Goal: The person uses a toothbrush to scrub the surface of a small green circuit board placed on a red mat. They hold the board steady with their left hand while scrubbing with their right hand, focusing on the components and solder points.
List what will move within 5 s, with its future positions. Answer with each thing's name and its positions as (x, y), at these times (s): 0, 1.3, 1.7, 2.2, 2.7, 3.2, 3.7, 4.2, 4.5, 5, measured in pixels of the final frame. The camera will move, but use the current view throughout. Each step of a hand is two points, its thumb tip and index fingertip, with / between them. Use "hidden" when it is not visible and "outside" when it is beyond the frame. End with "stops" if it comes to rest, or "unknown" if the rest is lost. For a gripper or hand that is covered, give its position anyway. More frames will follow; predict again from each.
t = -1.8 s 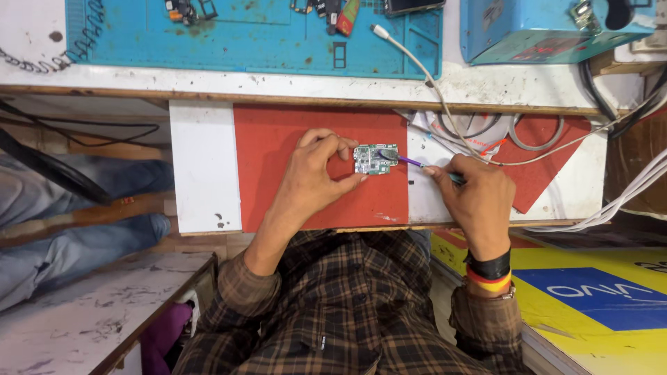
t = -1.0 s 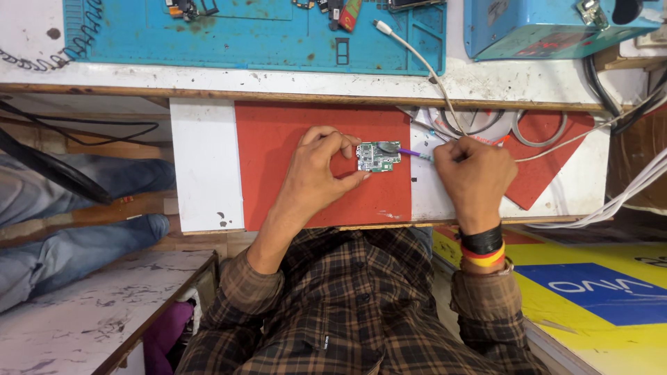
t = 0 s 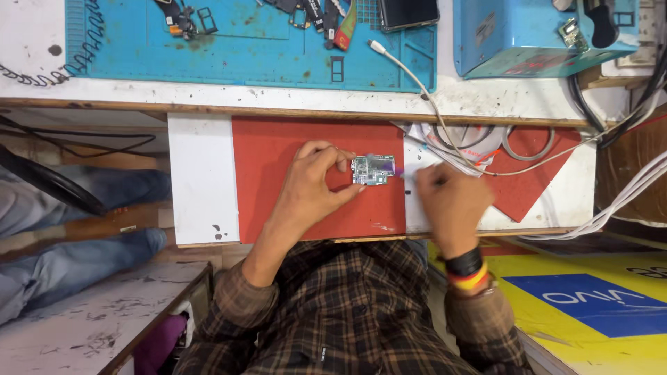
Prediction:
purple toothbrush: (405, 176) (405, 178) (395, 178) (387, 176) (412, 173) (421, 171) (415, 175) (411, 180) (409, 181) (405, 184)
left hand: (357, 187)/(341, 169) (359, 180)/(339, 166) (358, 180)/(341, 163) (361, 184)/(345, 154) (358, 183)/(349, 153) (359, 184)/(348, 154) (358, 184)/(347, 153) (360, 179)/(350, 147) (360, 182)/(349, 149) (360, 186)/(348, 156)
right hand: (427, 163)/(433, 174) (428, 167)/(436, 179) (416, 163)/(423, 175) (408, 162)/(415, 176) (429, 158)/(436, 167) (445, 165)/(452, 176) (435, 166)/(442, 177) (436, 172)/(445, 183) (433, 175)/(442, 188) (425, 176)/(433, 188)

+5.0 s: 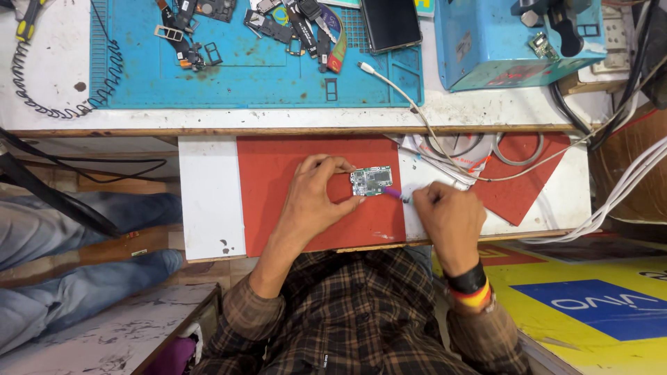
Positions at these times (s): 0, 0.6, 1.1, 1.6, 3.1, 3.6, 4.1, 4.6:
purple toothbrush: (402, 197) (389, 199) (389, 206) (385, 199) (386, 196) (402, 197) (409, 199) (402, 201)
right hand: (421, 188)/(429, 200) (410, 191)/(421, 204) (408, 195)/(416, 206) (405, 188)/(415, 201) (405, 188)/(415, 200) (421, 189)/(429, 199) (430, 195)/(438, 204) (423, 194)/(431, 206)

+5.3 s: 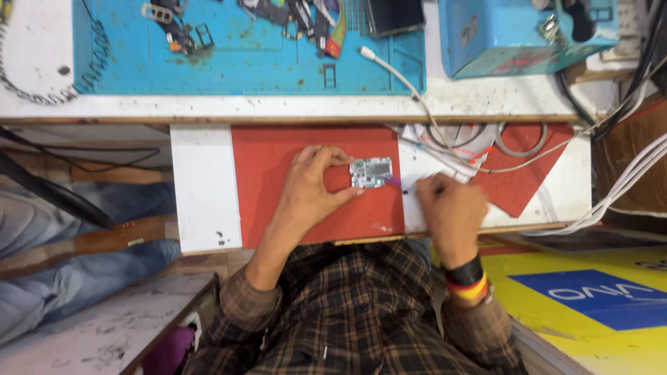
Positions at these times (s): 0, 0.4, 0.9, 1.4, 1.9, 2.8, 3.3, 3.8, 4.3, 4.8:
purple toothbrush: (406, 187) (414, 178) (417, 178) (404, 185) (400, 191) (399, 199) (398, 181) (403, 197) (399, 184) (399, 193)
right hand: (424, 176)/(432, 185) (436, 172)/(443, 186) (439, 174)/(445, 186) (424, 179)/(428, 197) (413, 195)/(432, 211) (420, 225)/(399, 194) (419, 204)/(400, 178) (421, 222)/(402, 191) (414, 210)/(399, 178) (414, 221)/(399, 187)

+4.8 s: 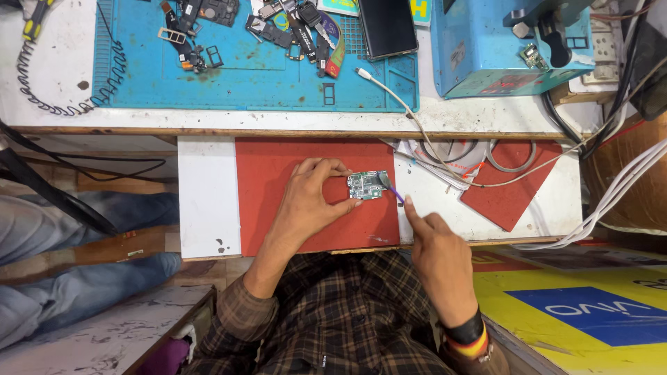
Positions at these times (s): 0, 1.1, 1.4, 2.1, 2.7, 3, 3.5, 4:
purple toothbrush: (404, 202) (399, 214) (397, 204) (397, 204) (384, 201) (377, 200) (378, 218) (371, 203)
right hand: (419, 231)/(404, 197) (410, 246)/(401, 212) (409, 237)/(400, 202) (407, 237)/(402, 202) (392, 231)/(389, 199) (386, 232)/(383, 200) (387, 247)/(379, 215) (384, 233)/(376, 203)

